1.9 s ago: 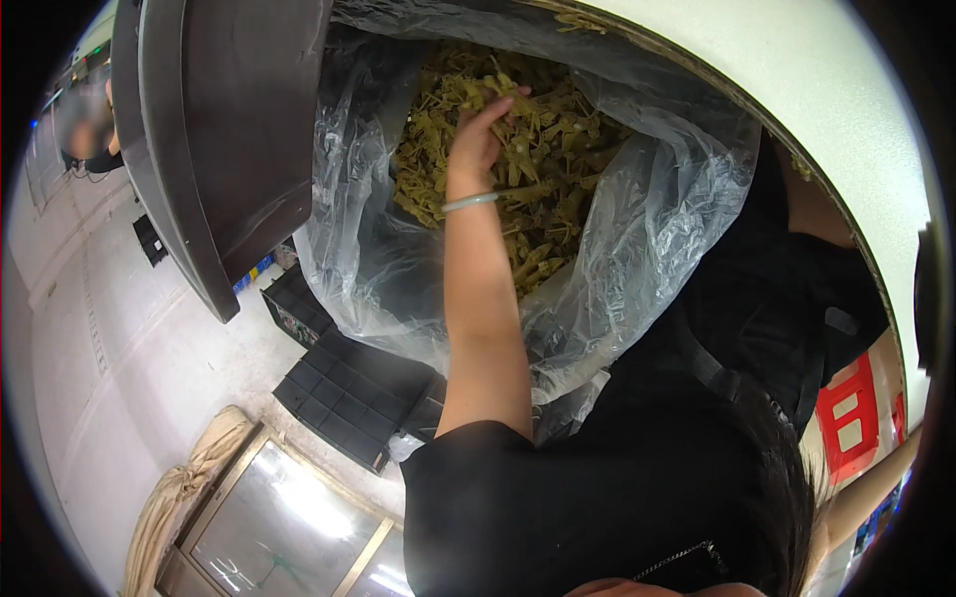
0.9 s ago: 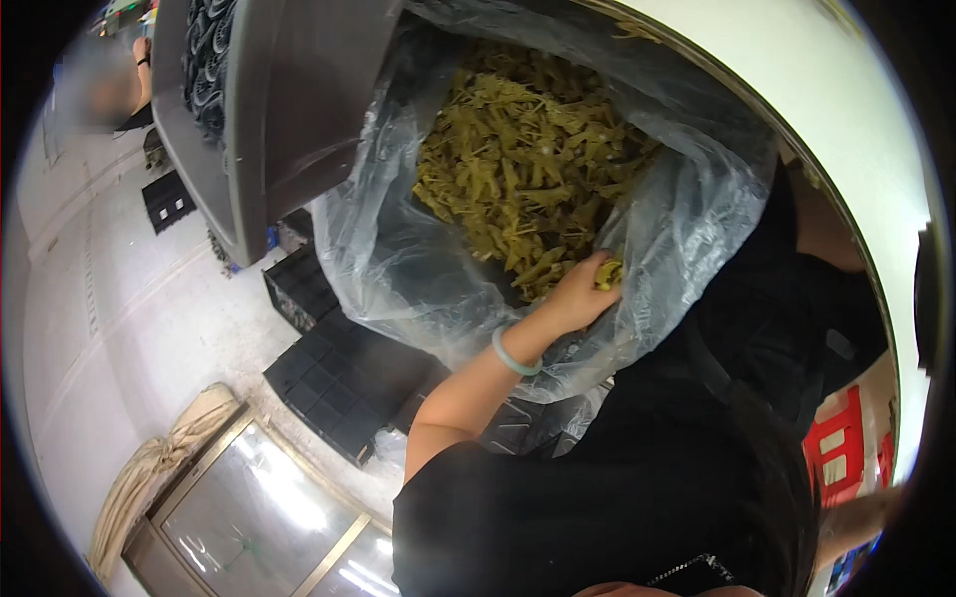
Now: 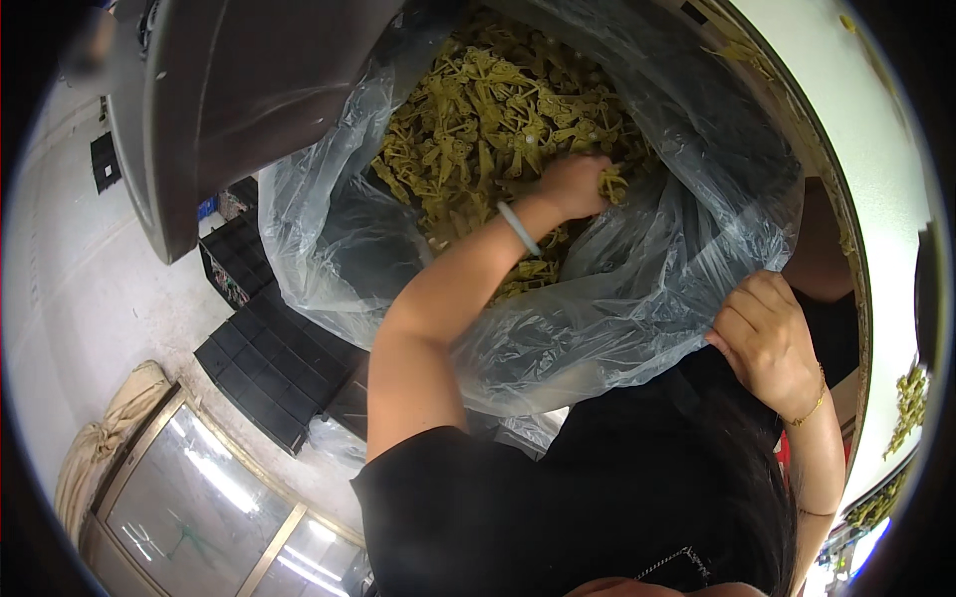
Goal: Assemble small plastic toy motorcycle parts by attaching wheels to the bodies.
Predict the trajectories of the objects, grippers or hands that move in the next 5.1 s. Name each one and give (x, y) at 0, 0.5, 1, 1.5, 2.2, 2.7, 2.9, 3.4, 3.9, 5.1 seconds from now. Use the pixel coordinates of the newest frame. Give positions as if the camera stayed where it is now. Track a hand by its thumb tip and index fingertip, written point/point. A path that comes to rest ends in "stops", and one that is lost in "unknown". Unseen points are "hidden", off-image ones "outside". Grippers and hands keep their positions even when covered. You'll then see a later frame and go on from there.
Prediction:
handful of yellow motorcycle bodies: (609, 182) (581, 154) (503, 127) (533, 206) (442, 220) (389, 190) (403, 178) (397, 173) (407, 176) (421, 181)
left hand: (601, 211)/(602, 167) (574, 183)/(564, 136) (513, 153)/(497, 112) (528, 225)/(531, 205) (444, 238)/(440, 220) (406, 178)/(401, 185) (419, 189)/(409, 196) (395, 165)/(398, 164) (429, 171)/(424, 173) (440, 178)/(433, 168)

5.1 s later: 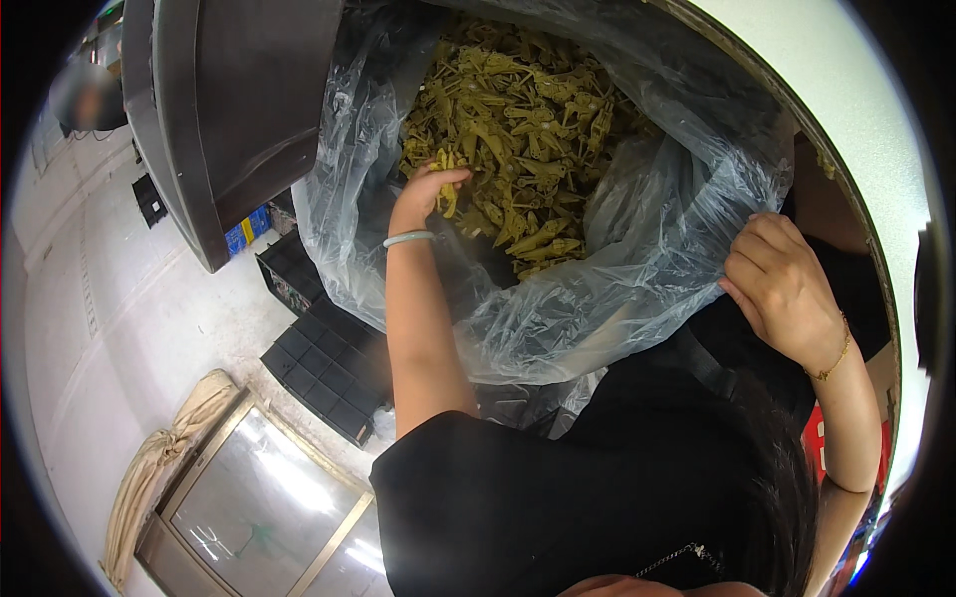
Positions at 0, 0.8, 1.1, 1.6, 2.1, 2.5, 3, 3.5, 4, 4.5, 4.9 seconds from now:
handful of yellow motorcycle bodies: (447, 178) (438, 179) (558, 245) (649, 286) (428, 140) (458, 170) (501, 175) (491, 109) (469, 101) (494, 133) (480, 149)
left hand: (462, 173)/(457, 164) (433, 191)/(441, 170) (540, 252)/(566, 221) (659, 359)/(690, 277) (452, 151)/(435, 142) (468, 163)/(469, 154) (511, 195)/(506, 153) (514, 125)/(492, 102) (503, 115)/(479, 93) (504, 115)/(499, 102) (501, 137)/(478, 120)

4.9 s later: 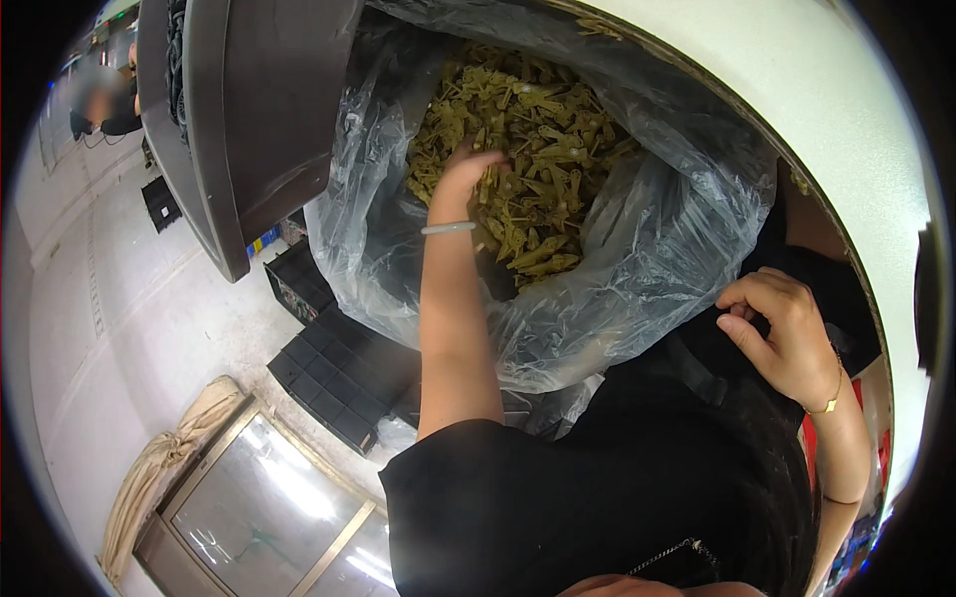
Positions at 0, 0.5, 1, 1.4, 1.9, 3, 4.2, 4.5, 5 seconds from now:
handful of yellow motorcycle bodies: (487, 164) (474, 170) hidden outside hidden hidden hidden hidden hidden
left hand: (507, 154)/(485, 136) (474, 196)/(506, 123) unknown
right hand: (724, 323)/(732, 312) (738, 316)/(745, 303) (802, 346)/(801, 332) (833, 367)/(827, 347) (835, 372)/(831, 352) unknown

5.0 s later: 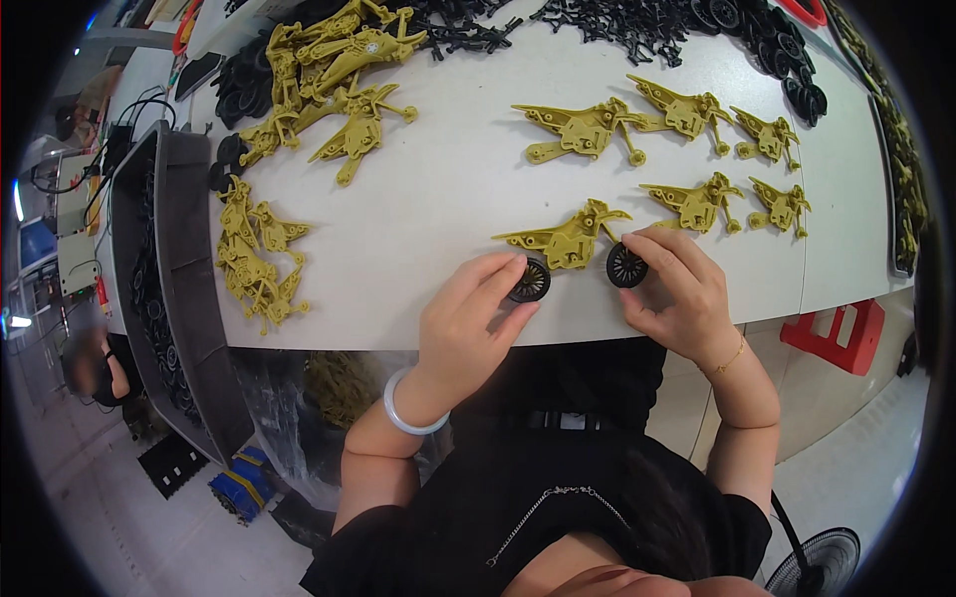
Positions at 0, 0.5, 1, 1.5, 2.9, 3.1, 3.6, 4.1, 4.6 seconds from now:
black spoked toy wheel: (527, 279) (530, 280) (502, 273) stops
black spoked toy wheel: (627, 264) (625, 254) (606, 279) stops
black spoked toy wheel: hidden hidden hidden (240, 142) (512, 131) (518, 145) (482, 151) stops
black spoked toy wheel: hidden hidden hidden (731, 28) (620, 157) (621, 157) (589, 170) stops
black spoked toy wheel: hidden hidden hidden hidden hidden hidden hidden (224, 159) (197, 156)
black spoked toy wheel: hidden hidden hidden hidden hidden hidden hidden (711, 34) (759, 186)
left hand: (524, 305)/(521, 263) (519, 306)/(524, 264) (442, 270)/(425, 217) (251, 151)/(243, 134) (508, 166)/(512, 125) (506, 178)/(514, 144) (454, 161)/(450, 119) (223, 166)/(220, 145) (209, 159)/(199, 138)
right hand: (635, 289)/(630, 239) (630, 281)/(633, 234) (730, 88)/(728, 51) (738, 38)/(735, 13) (632, 187)/(624, 152) (634, 189)/(624, 152) (718, 49)/(715, 23) (707, 45)/(714, 33) (750, 209)/(768, 185)

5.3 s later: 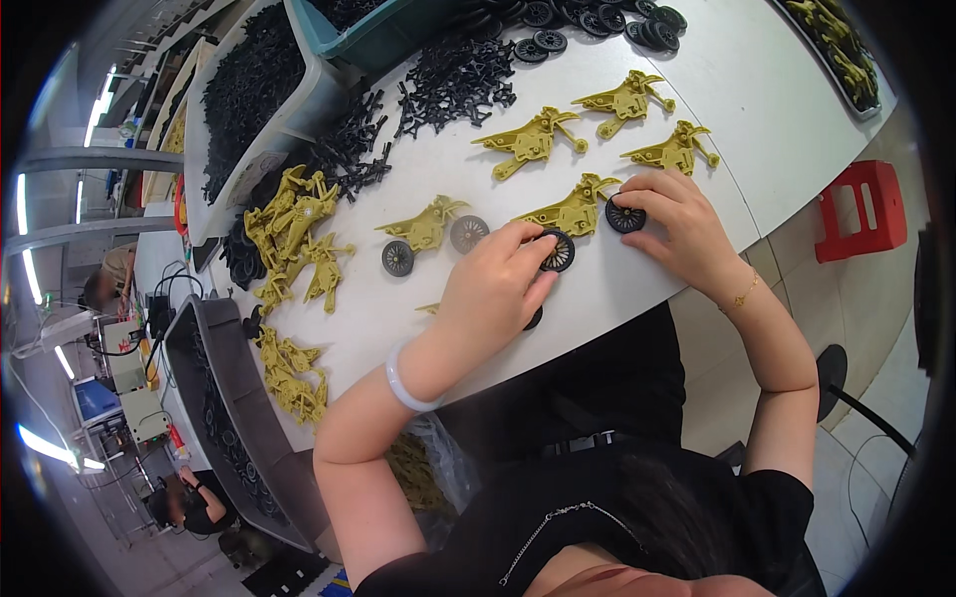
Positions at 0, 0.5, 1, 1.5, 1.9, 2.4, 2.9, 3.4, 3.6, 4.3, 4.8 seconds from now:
black spoked toy wheel: (554, 249) (559, 260) (565, 270) stops
black spoked toy wheel: (624, 212) (631, 215) (644, 231) stops
black spoked toy wheel: hidden hidden hidden (259, 313) (228, 304) (486, 185) (509, 173) stops
black spoked toy wheel: hidden hidden hidden (577, 44) (600, 123) (584, 144) stops
black spoked toy wheel: hidden hidden hidden hidden hidden hidden hidden hidden hidden (233, 315) (507, 198)
black spoked toy wheel: hidden hidden hidden hidden hidden hidden hidden (694, 38) (681, 35) (732, 93) (726, 159)
left hand: (548, 278)/(553, 244) (551, 285)/(553, 256) (516, 268)/(512, 247) (272, 315)/(262, 304) (245, 305)/(225, 290) (490, 210)/(485, 169) (514, 196)/(512, 162) (426, 193)/(402, 161) (246, 283)/(236, 276) (243, 313)/(229, 308) (531, 226)/(531, 174)
right hand: (634, 240)/(625, 204) (640, 244)/(632, 216) (614, 109)/(605, 88) (589, 57)/(593, 39) (617, 144)/(598, 103) (602, 169)/(575, 130) (601, 169)/(579, 132) (692, 43)/(683, 22) (688, 45)/(677, 23) (729, 109)/(729, 83) (714, 182)/(711, 143)

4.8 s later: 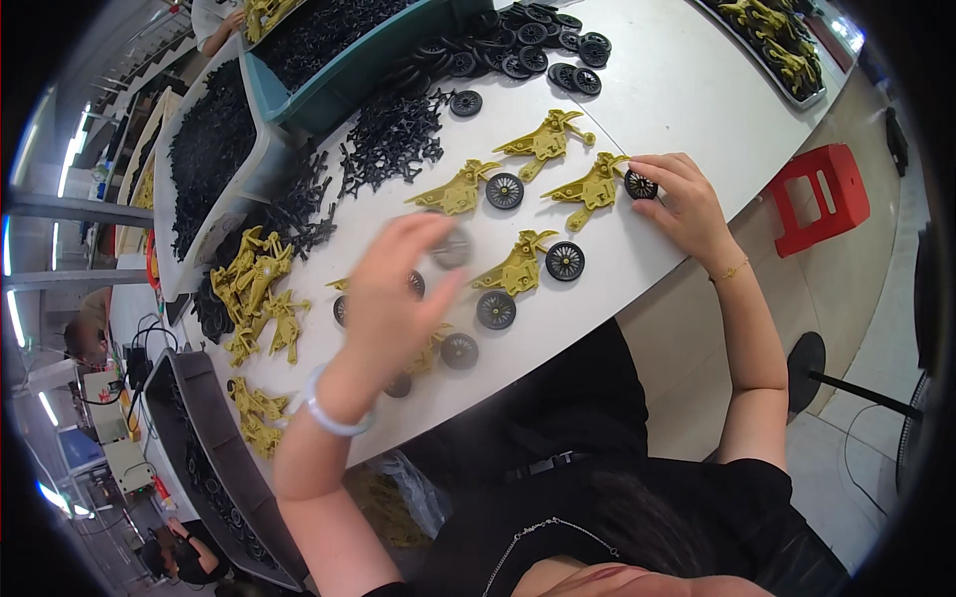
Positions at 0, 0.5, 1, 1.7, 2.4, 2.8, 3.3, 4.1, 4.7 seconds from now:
black spoked toy wheel: (448, 243) (576, 223) (578, 234) (579, 227) (581, 226) (588, 227) (596, 228) stops
black spoked toy wheel: hidden hidden hidden hidden hidden hidden hidden (202, 374) (455, 202)
black spoked toy wheel: hidden hidden hidden hidden hidden hidden (616, 67) (597, 119) (595, 132)
left hand: (456, 274)/(449, 227) (580, 241)/(584, 206) (583, 253)/(586, 215) (586, 249)/(585, 214) (588, 249)/(589, 216) (601, 255)/(598, 225) (225, 337)/(222, 335) (210, 374)/(196, 372) (461, 227)/(454, 186)
right hand: (642, 204)/(634, 166) (634, 207)/(630, 174) (637, 203)/(633, 175) (638, 204)/(633, 173) (642, 203)/(641, 179) (648, 159)/(646, 129) (624, 85)/(623, 75) (605, 137)/(588, 104) (602, 155)/(587, 123)

